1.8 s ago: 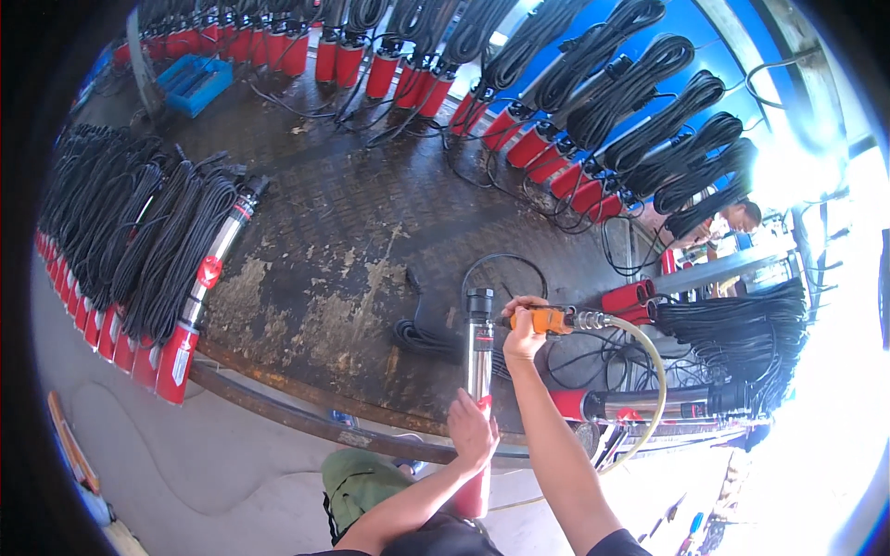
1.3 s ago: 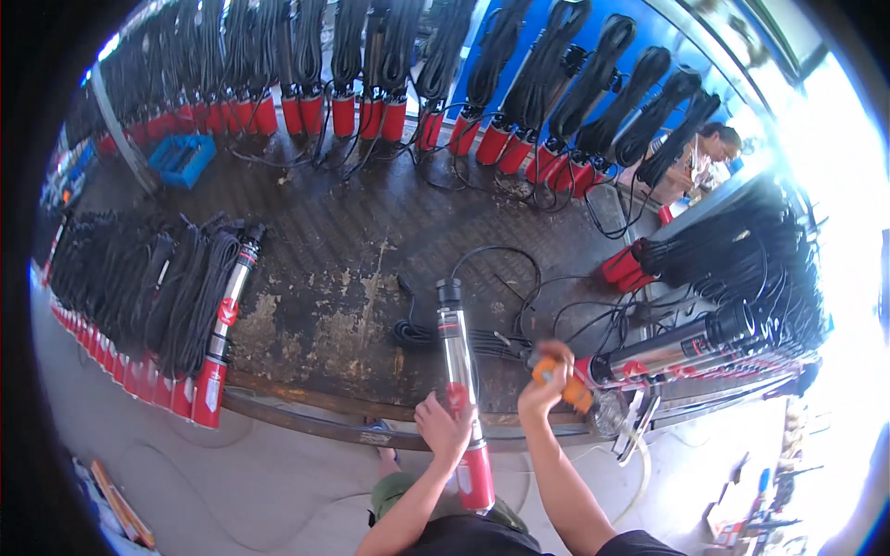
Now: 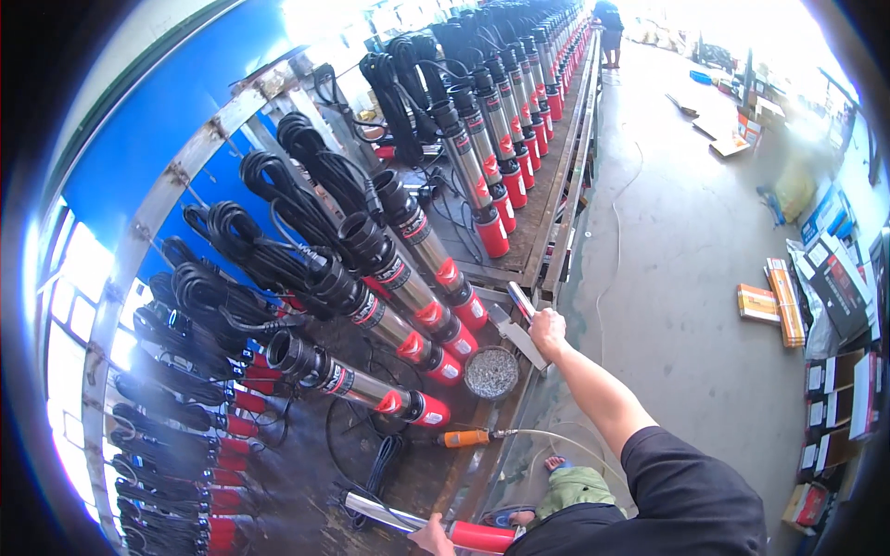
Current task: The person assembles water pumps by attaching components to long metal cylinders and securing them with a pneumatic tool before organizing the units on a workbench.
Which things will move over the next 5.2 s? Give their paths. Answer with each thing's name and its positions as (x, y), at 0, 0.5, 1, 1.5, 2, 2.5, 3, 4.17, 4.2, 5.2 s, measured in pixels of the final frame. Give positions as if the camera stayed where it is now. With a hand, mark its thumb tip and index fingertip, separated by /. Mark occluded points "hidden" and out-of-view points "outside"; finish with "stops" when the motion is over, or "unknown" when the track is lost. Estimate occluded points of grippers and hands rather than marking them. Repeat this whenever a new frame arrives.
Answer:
steel water pump with red base: (424, 527) (399, 529) (399, 529) (428, 520) (408, 516) (403, 520) (404, 521) (415, 522) (416, 523) (408, 523)
metal cable guard strip: (526, 306) (441, 500) (450, 521) (452, 488) (340, 484) (371, 487) (388, 513) (405, 515) (404, 516) (395, 511)
left hand: (437, 516)/(419, 527) (421, 501)/(420, 497) (421, 505)/(412, 507) (363, 477)/(359, 478) (333, 476)/(337, 475) (326, 481)/(335, 483) (331, 478)/(338, 479) (371, 500)/(352, 509) stops
right hand: (532, 325)/(540, 324) (477, 512)/(469, 497) (405, 504)/(415, 495) (462, 507)/(476, 502) (357, 502)/(362, 493) (380, 495)/(375, 482) (396, 518)/(383, 503) (501, 365)/(503, 365) (492, 378)/(494, 377) (355, 481)/(348, 478)

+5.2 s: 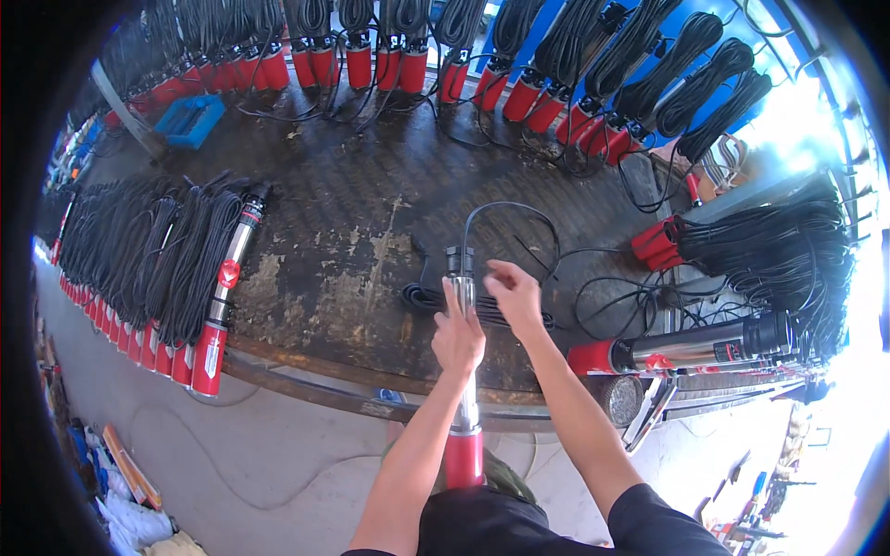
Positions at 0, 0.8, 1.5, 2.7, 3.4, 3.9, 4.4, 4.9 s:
orange pneumatic screwdriver: (566, 400) (566, 400) (566, 400) (566, 400) (547, 362) (583, 254) (539, 268) (540, 267)
right hand: (492, 284)/(490, 272) (505, 329)/(506, 325) (486, 254)/(490, 245) (511, 355)/(499, 361) (541, 350)/(524, 359) (537, 214)/(563, 204) (512, 256)/(518, 247) (517, 254)/(519, 248)

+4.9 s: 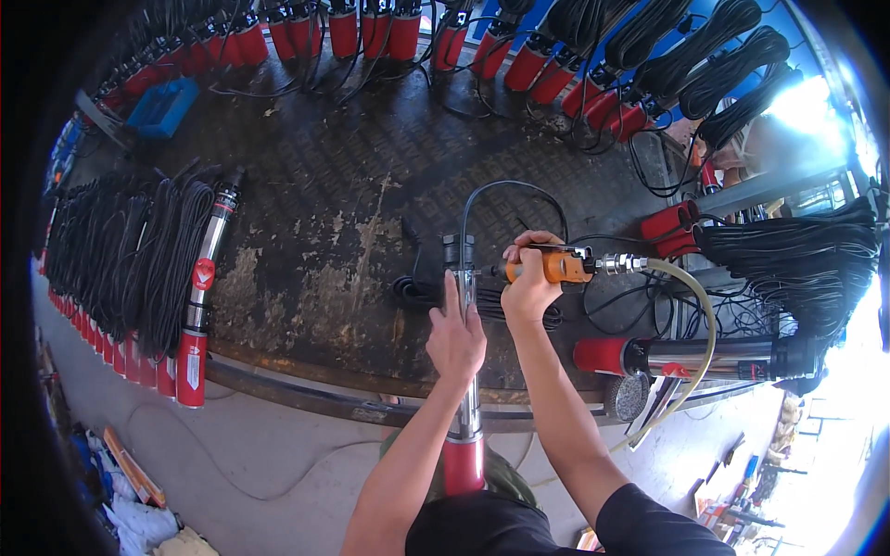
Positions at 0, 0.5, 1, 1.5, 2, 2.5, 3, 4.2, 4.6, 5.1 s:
orange pneumatic screwdriver: (553, 267) (556, 270) (547, 271) (542, 270) (535, 284) (541, 265) (541, 266) (537, 253) (532, 255) (542, 264)
left hand: (473, 308)/(444, 275) (473, 309)/(447, 276) (473, 309)/(447, 276) (472, 307)/(445, 273) (475, 308)/(448, 273) (484, 310)/(460, 274) (486, 311)/(465, 275) (487, 308)/(463, 275) (488, 307)/(452, 279) (487, 308)/(470, 274)
right hand: (524, 248)/(526, 240) (524, 251)/(534, 240) (512, 253)/(522, 243) (509, 252)/(519, 245) (506, 264)/(508, 255) (510, 252)/(515, 234) (510, 250)/(512, 235) (510, 237)/(512, 229) (508, 239)/(510, 232) (515, 243)/(519, 234)

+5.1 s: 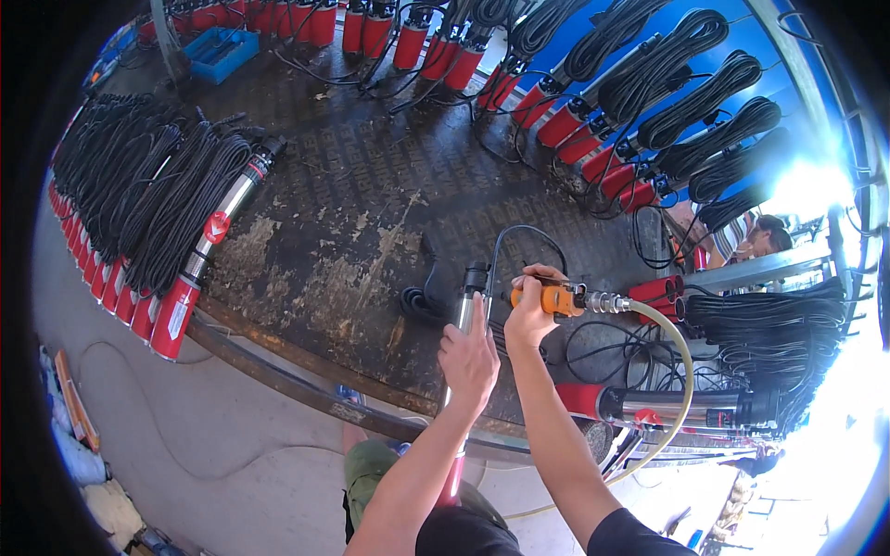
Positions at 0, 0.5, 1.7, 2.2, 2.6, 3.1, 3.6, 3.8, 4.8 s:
steel water pump with red base: (463, 388) (462, 386) (462, 386) (461, 388) (448, 388) (438, 399) stops
orange pneumatic screwdriver: (553, 299) (559, 301) (551, 296) (542, 288) (558, 329) (550, 549) outside (572, 551) (617, 539)
left hand: (484, 333)/(477, 298) (485, 332)/(479, 299) (486, 332)/(452, 307) (485, 331)/(454, 310) (478, 326)/(447, 306) (575, 445)/(580, 442) (597, 423)/(593, 417) (611, 424)/(599, 424) (526, 454)/(530, 467)
right hand: (529, 278)/(535, 270) (535, 280)/(544, 272) (522, 280)/(530, 273) (516, 272)/(517, 271) (534, 306)/(540, 301) (552, 529)/(560, 530) (563, 542)/(574, 544) (575, 535)/(586, 535) (604, 525)/(615, 518)

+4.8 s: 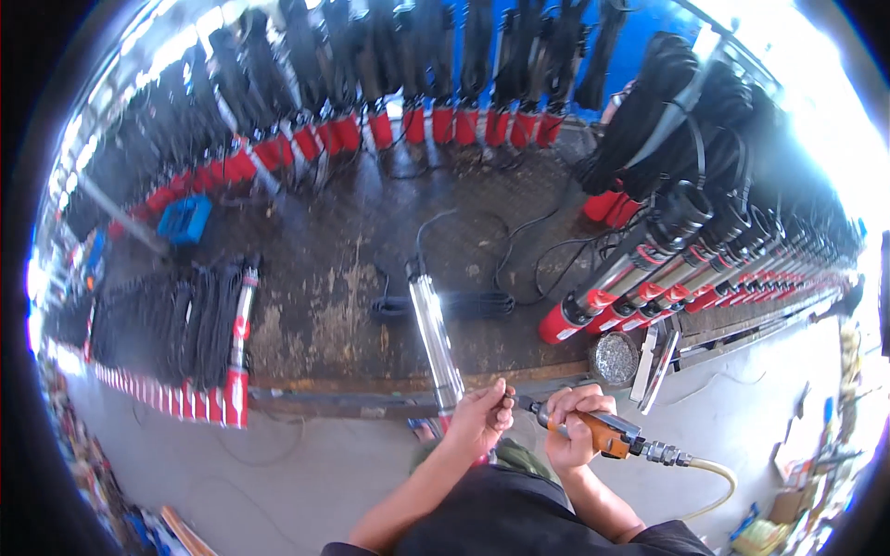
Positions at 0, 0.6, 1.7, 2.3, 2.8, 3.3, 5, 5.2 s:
steel water pump with red base: (442, 361) (441, 365) (444, 365) (434, 364) (435, 363) (437, 364) (373, 342) (314, 329)
orange pneumatic screwdriver: (598, 432) (506, 409) (496, 383) (531, 409) (508, 405) (504, 384) (513, 377) (513, 377)
metal cable guard strip: (439, 338) (433, 336) (438, 334) (428, 339) (429, 336) (429, 336) (373, 325) (315, 311)
left hand: (497, 382)/(509, 393) (449, 398)/(456, 400) (438, 391)/(444, 400) (443, 399)/(452, 405) (444, 394)/(450, 397) (445, 394)/(449, 411) (401, 389)/(368, 375) (335, 370)/(306, 351)
right hand: (572, 419)/(584, 409) (471, 397)/(474, 391) (465, 379)/(465, 369) (502, 401)/(509, 387) (479, 394)/(484, 384) (476, 378)/(481, 367) (483, 320)/(479, 285) (485, 315)/(473, 292)

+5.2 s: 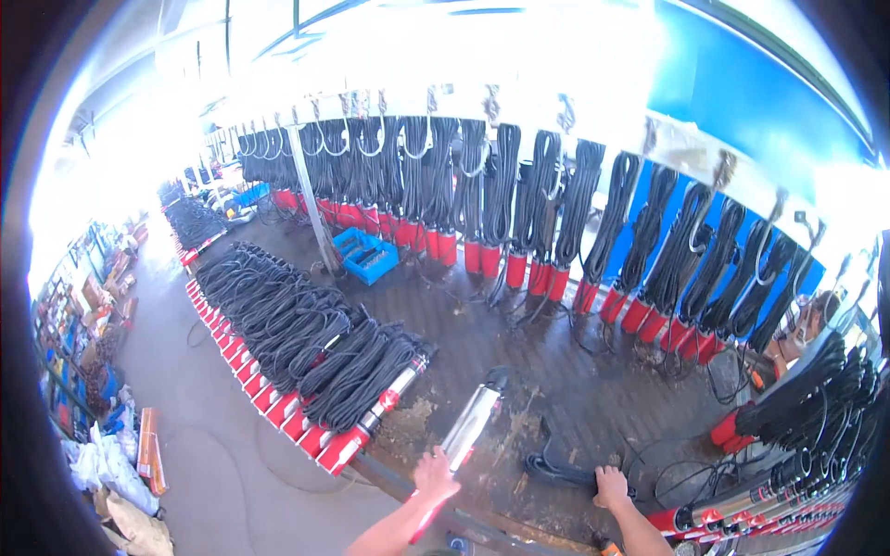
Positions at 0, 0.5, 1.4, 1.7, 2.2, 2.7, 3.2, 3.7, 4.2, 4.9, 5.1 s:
steel water pump with red base: (459, 445) (402, 425) (390, 419) (424, 416) stops
orange pneumatic screwdriver: (609, 548) (609, 548) (609, 548) (609, 548) outside outside outside stops
metal cable guard strip: (469, 431) (418, 406) hidden hidden hidden hidden hidden hidden hidden hidden hidden
coiled black power cable: (577, 475) (581, 405) (385, 392) (399, 394) stops
steel water pump with red base: (723, 506) (723, 506) (723, 506) (723, 506) (723, 506) (695, 500) outside outside (577, 555) outside outside
coiled black power cable: (793, 389) (793, 389) (793, 389) (793, 389) (793, 389) (793, 389) (793, 389) (791, 332) (588, 499) stops
left hand: (453, 484)/(437, 456) (410, 442)/(407, 425) (335, 407)/(325, 396) (418, 472)/(416, 461) (770, 500)/(783, 487) (761, 481)/(761, 475) outside outside outside outside outside
right hand: (600, 495)/(600, 473) (579, 455)/(588, 424) (387, 434)/(397, 417) (487, 523)/(496, 506) (593, 549)/(604, 537) outside (651, 523)/(670, 517) (788, 388)/(813, 383) (618, 545)/(611, 549) (567, 475)/(576, 459) (574, 508)/(589, 484)

